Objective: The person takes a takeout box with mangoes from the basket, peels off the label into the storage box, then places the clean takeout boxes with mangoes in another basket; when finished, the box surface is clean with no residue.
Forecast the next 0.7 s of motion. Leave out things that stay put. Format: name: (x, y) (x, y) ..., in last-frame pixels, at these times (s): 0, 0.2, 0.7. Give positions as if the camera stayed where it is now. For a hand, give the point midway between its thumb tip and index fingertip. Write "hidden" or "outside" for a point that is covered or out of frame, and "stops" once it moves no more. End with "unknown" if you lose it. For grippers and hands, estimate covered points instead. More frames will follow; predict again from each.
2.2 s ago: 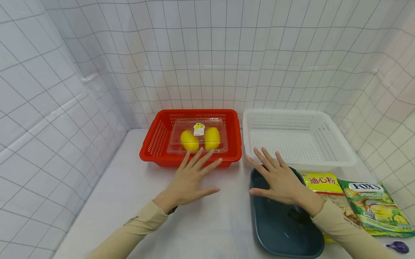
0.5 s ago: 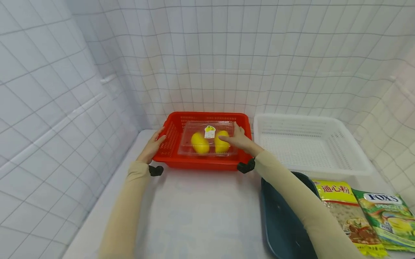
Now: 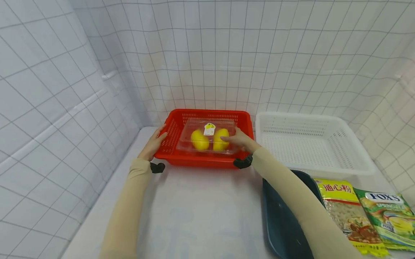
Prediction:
clear takeout box with two mangoes: (207, 137) (209, 135) (220, 123)
white and yellow mango label: (209, 129) (209, 129) (223, 115)
right hand: (221, 132) (222, 129) (238, 117)

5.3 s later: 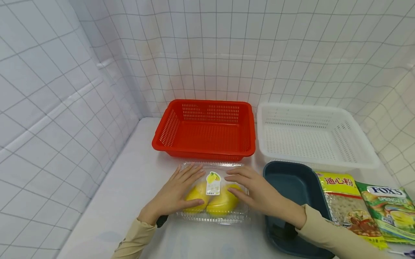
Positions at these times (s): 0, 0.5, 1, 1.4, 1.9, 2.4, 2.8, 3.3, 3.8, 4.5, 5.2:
white and yellow mango label: (213, 183) (213, 184) (212, 184) (212, 184) (212, 184) (212, 184) (211, 181) (213, 175) (260, 159) (287, 191) (286, 201)
right hand: (220, 187) (210, 193) (209, 192) (209, 192) (209, 192) (208, 191) (207, 188) (211, 178) (255, 163) (281, 192) (281, 205)

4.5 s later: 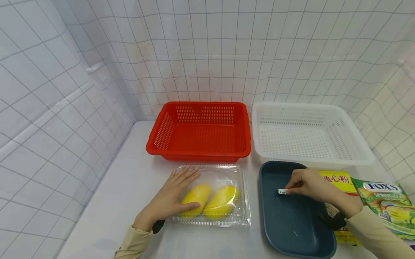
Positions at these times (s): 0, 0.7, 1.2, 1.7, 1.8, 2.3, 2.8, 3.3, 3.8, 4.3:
clear takeout box with two mangoes: (210, 195) (210, 195) (210, 195) (209, 195) (209, 195) (209, 196) (209, 195) (209, 196) (210, 195) (221, 179)
white and yellow mango label: (283, 191) (283, 201) stops
right hand: (278, 192) (278, 205) (279, 207) (320, 152) (338, 134) (344, 129) stops

